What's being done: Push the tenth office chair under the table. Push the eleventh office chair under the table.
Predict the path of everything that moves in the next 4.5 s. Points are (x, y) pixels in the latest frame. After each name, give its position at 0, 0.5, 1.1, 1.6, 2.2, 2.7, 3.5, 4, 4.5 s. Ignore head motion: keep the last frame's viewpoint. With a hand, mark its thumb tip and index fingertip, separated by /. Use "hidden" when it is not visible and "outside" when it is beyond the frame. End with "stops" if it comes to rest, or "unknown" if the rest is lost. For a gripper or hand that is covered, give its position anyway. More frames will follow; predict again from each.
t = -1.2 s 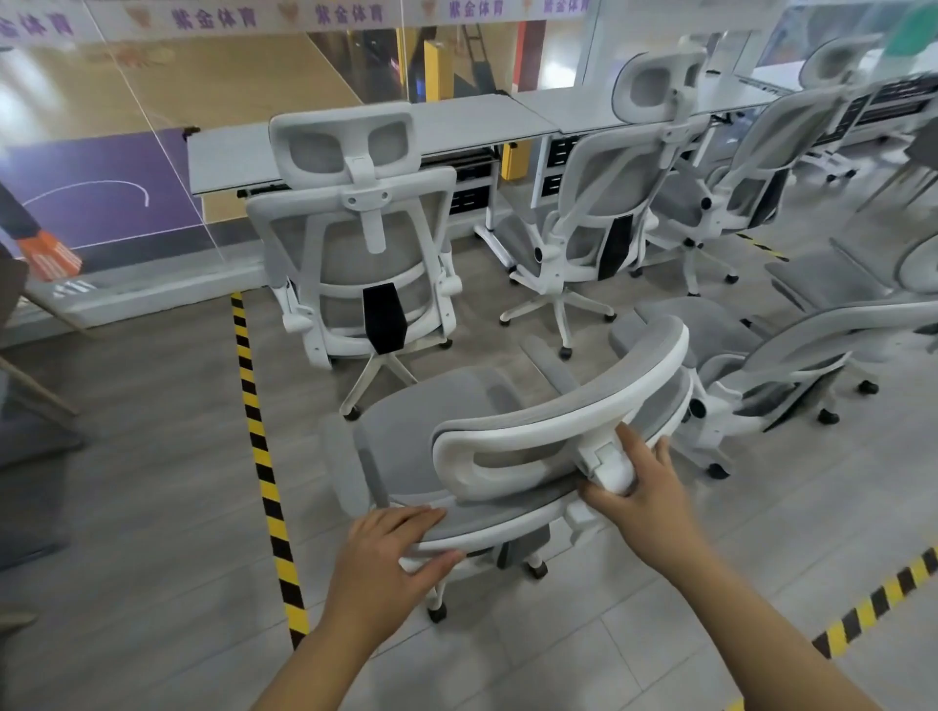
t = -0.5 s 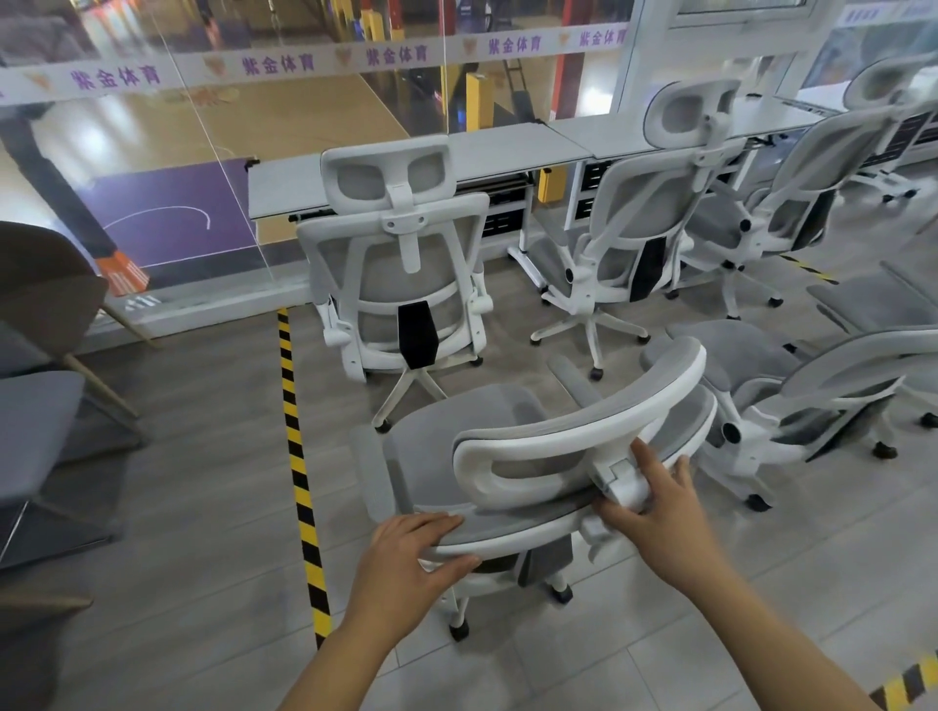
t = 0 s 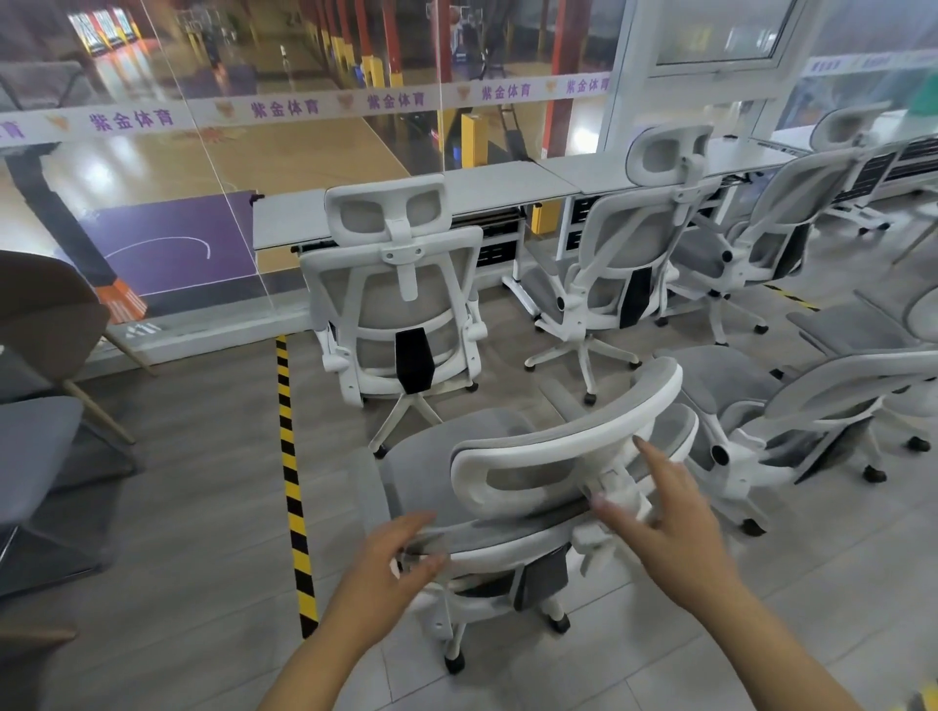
left hand: (445, 553)/(440, 517) (235, 503)/(216, 458) (213, 341)/(203, 321) (232, 263)/(238, 249) (292, 244)/(316, 248) (315, 251)/(339, 251) (314, 253)/(339, 254) (263, 240)/(288, 227) (206, 374)/(252, 362)
right hand: (594, 498)/(630, 438) (348, 435)/(372, 373) (268, 319)/(302, 290) (277, 208)/(320, 187) (325, 175)/(339, 183) (341, 177)/(359, 198) (350, 189)/(366, 213) (282, 212)/(329, 234) (191, 382)/(245, 401)

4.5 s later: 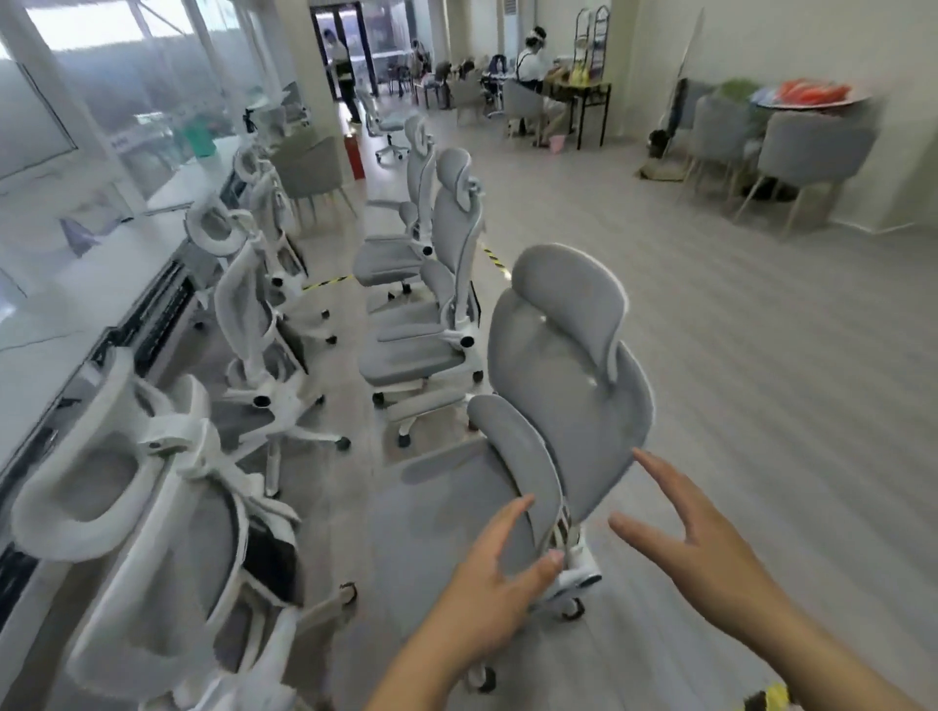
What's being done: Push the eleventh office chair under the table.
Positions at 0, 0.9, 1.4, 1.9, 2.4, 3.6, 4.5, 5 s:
left hand: (564, 551)/(541, 490) (743, 274)/(716, 257) (664, 223)/(636, 215) (587, 191)/(564, 191) (535, 173)/(518, 174) (428, 144)/(420, 157) (415, 154)/(409, 157) (420, 153)/(415, 156)
right hand: (611, 519)/(629, 443) (806, 263)/(819, 250) (706, 193)/(700, 189) (617, 159)/(609, 151) (556, 150)/(550, 150) (428, 132)/(412, 126) (416, 137)/(401, 136) (417, 138)/(404, 131)

